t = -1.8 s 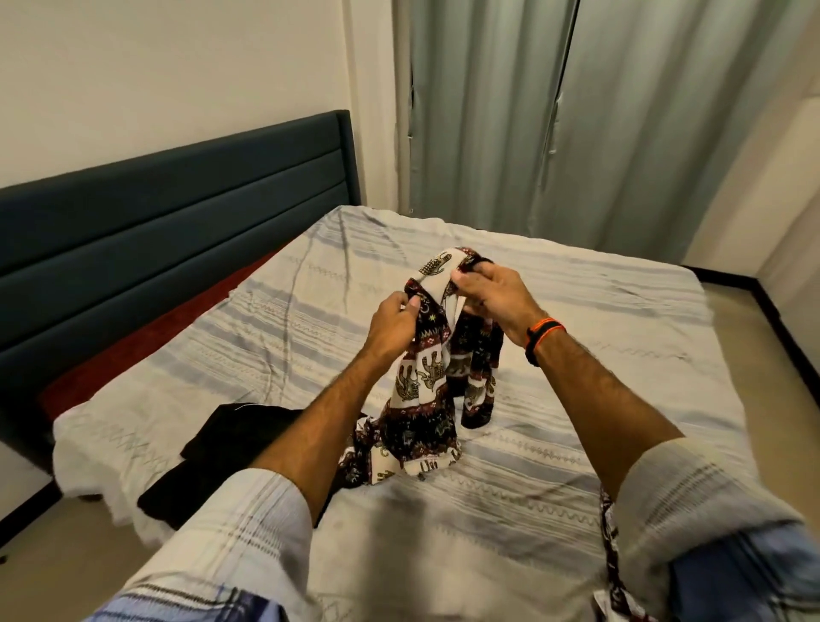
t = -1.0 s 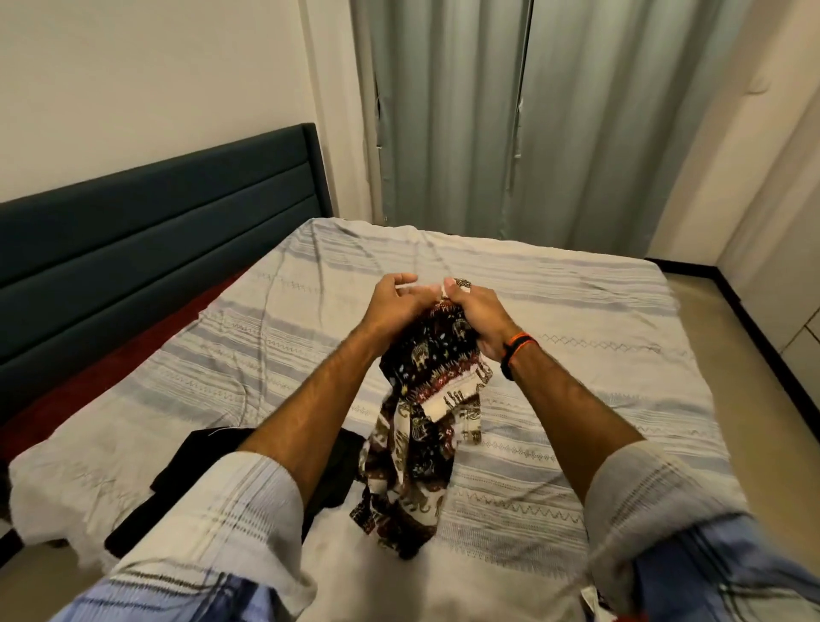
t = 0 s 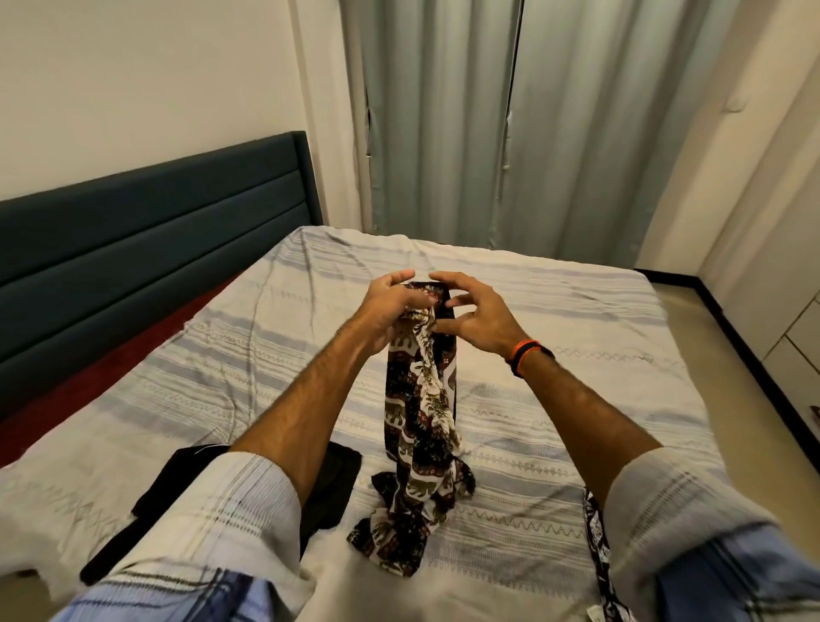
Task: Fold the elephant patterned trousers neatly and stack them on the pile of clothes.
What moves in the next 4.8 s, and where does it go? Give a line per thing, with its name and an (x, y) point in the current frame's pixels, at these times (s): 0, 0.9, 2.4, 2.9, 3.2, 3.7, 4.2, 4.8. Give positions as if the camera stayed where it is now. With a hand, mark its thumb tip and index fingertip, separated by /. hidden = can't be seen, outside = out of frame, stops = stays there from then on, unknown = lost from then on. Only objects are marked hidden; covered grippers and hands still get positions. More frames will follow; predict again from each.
elephant patterned trousers: (422, 430) (413, 436) (427, 403) (426, 402) (433, 363) (421, 385) (434, 404) (432, 414)
left hand: (430, 307)/(417, 281) (418, 338)/(402, 293) (398, 296)/(387, 298) (373, 256)/(368, 270) (369, 210)/(390, 220) (401, 231)/(386, 239) (433, 262)/(422, 271) (425, 312)/(449, 291)
right hand: (432, 327)/(433, 277) (415, 324)/(420, 312) (490, 254)/(496, 265) (497, 262)/(506, 274) (520, 211)/(508, 216) (465, 230)/(474, 248) (437, 255)/(439, 261) (431, 282)/(430, 279)

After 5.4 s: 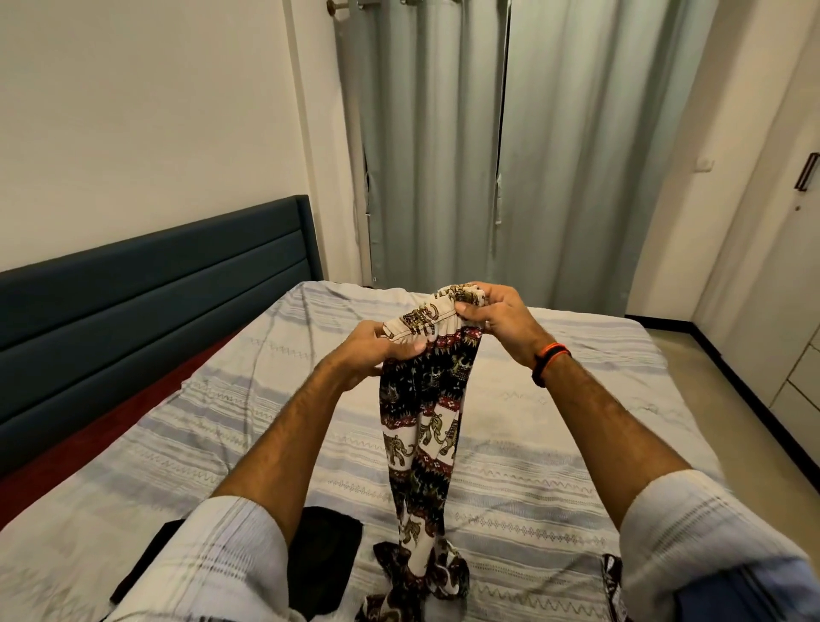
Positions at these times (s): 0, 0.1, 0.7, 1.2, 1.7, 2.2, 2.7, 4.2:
elephant patterned trousers: (420, 462) (422, 461) (421, 450) (423, 324) (427, 288) (419, 280) (420, 314) (434, 265)
left hand: (422, 352)/(416, 343) (420, 350)/(415, 342) (404, 320)/(389, 320) (395, 158)/(386, 143) (386, 97)/(376, 103) (379, 83)/(373, 88) (389, 128)/(381, 136) (399, 187)/(403, 193)
right hand: (457, 308)/(446, 298) (463, 308)/(454, 298) (466, 305)/(475, 316) (493, 137)/(490, 152) (498, 74)/(494, 97) (492, 63)/(489, 86) (487, 115)/(482, 138) (498, 176)/(491, 194)

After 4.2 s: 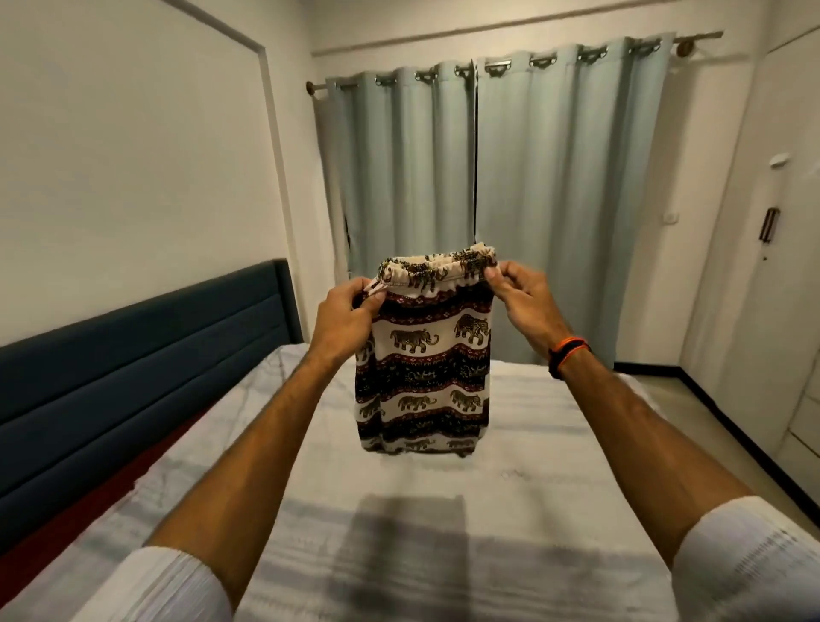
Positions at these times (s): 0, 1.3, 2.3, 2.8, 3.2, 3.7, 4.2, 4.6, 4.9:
elephant patterned trousers: (424, 378) outside outside outside outside outside outside outside outside
left hand: (380, 291)/(385, 296) outside outside outside outside outside outside outside outside
right hand: (491, 274)/(484, 292) outside outside outside outside outside outside outside outside

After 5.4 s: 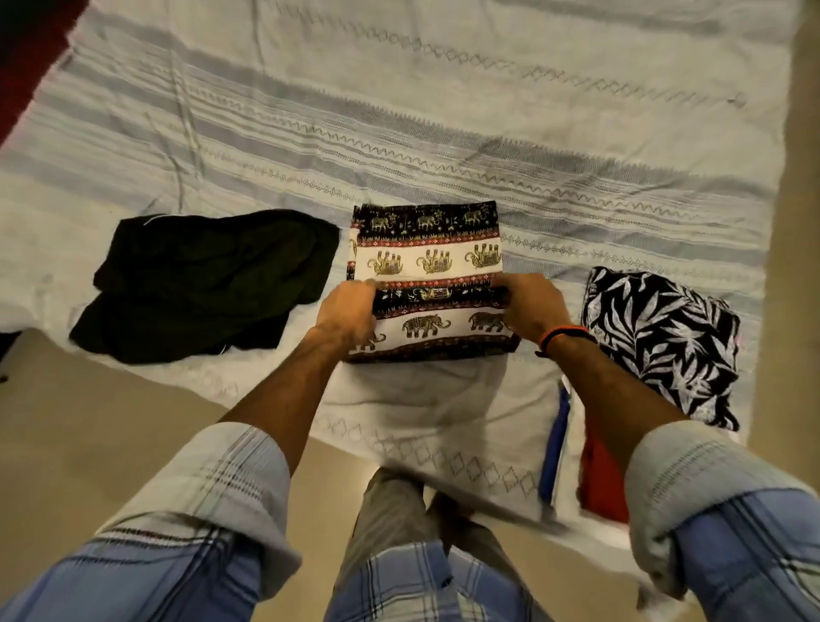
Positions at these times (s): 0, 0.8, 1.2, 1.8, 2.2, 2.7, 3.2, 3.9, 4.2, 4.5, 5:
elephant patterned trousers: (428, 282) (423, 269) (423, 269) (423, 278) (423, 276) (440, 271) (546, 290) (659, 354) (646, 357) (644, 355) (644, 341)
left hand: (365, 313)/(372, 289) (362, 230)/(367, 217) (372, 222)/(371, 204) (386, 264)/(358, 261) (391, 260)/(380, 257) (408, 244)/(402, 237) (527, 263)/(519, 248) (635, 336)/(608, 307) (644, 368)/(640, 329) (649, 378)/(642, 338) (654, 357)/(638, 327)
right hand: (501, 301)/(491, 285) (493, 213)/(476, 205) (467, 215)/(470, 204) (457, 255)/(489, 254) (451, 251)/(469, 247) (480, 238)/(498, 225) (618, 267)/(644, 251) (772, 372)/(805, 348) (694, 375)/(704, 350) (686, 379)/(699, 350) (696, 356)/(706, 330)

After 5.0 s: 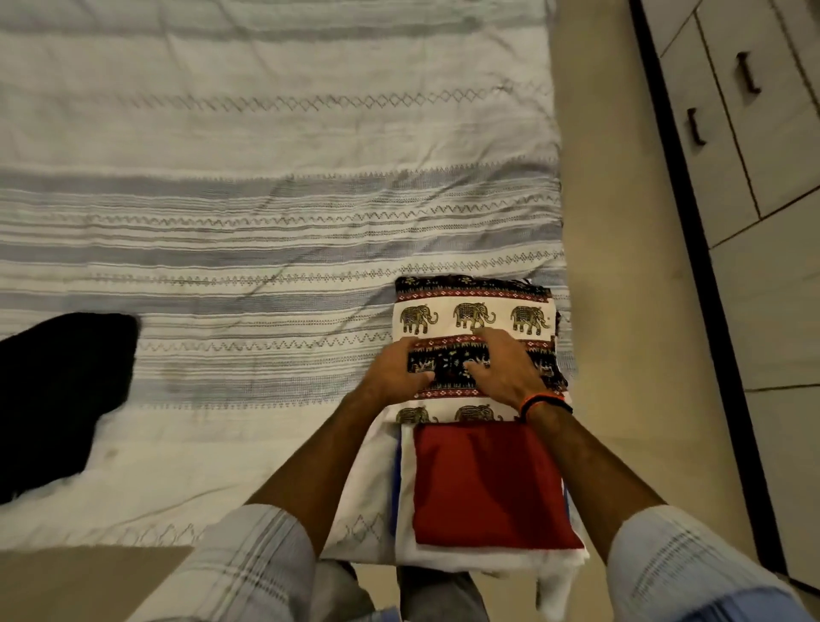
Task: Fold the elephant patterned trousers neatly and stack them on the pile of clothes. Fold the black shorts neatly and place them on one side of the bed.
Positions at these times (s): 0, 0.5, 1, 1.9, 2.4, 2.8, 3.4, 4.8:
black shorts: (54, 395) (54, 395) (54, 395) (54, 395) (54, 395) (5, 427) outside outside
left hand: (427, 375)/(417, 345) (197, 436)/(172, 401) outside outside outside outside outside (86, 365)/(73, 352)
right hand: (465, 362)/(477, 329) (229, 422)/(243, 380) outside outside outside outside outside (83, 358)/(87, 354)

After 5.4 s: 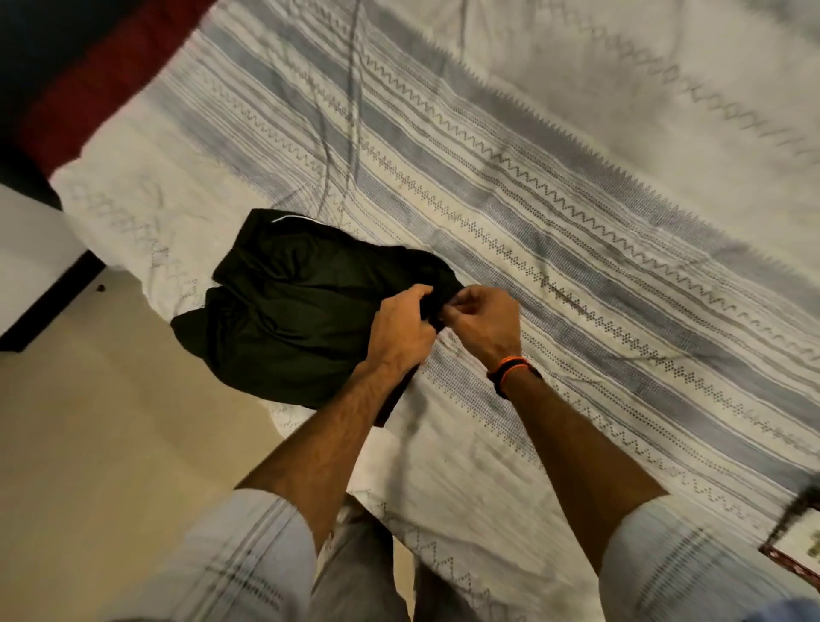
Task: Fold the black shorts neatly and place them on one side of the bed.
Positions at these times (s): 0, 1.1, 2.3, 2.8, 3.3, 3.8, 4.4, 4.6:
black shorts: (320, 310) outside outside outside outside outside outside outside
left hand: (427, 316)/(428, 284) (301, 403)/(277, 345) outside unknown

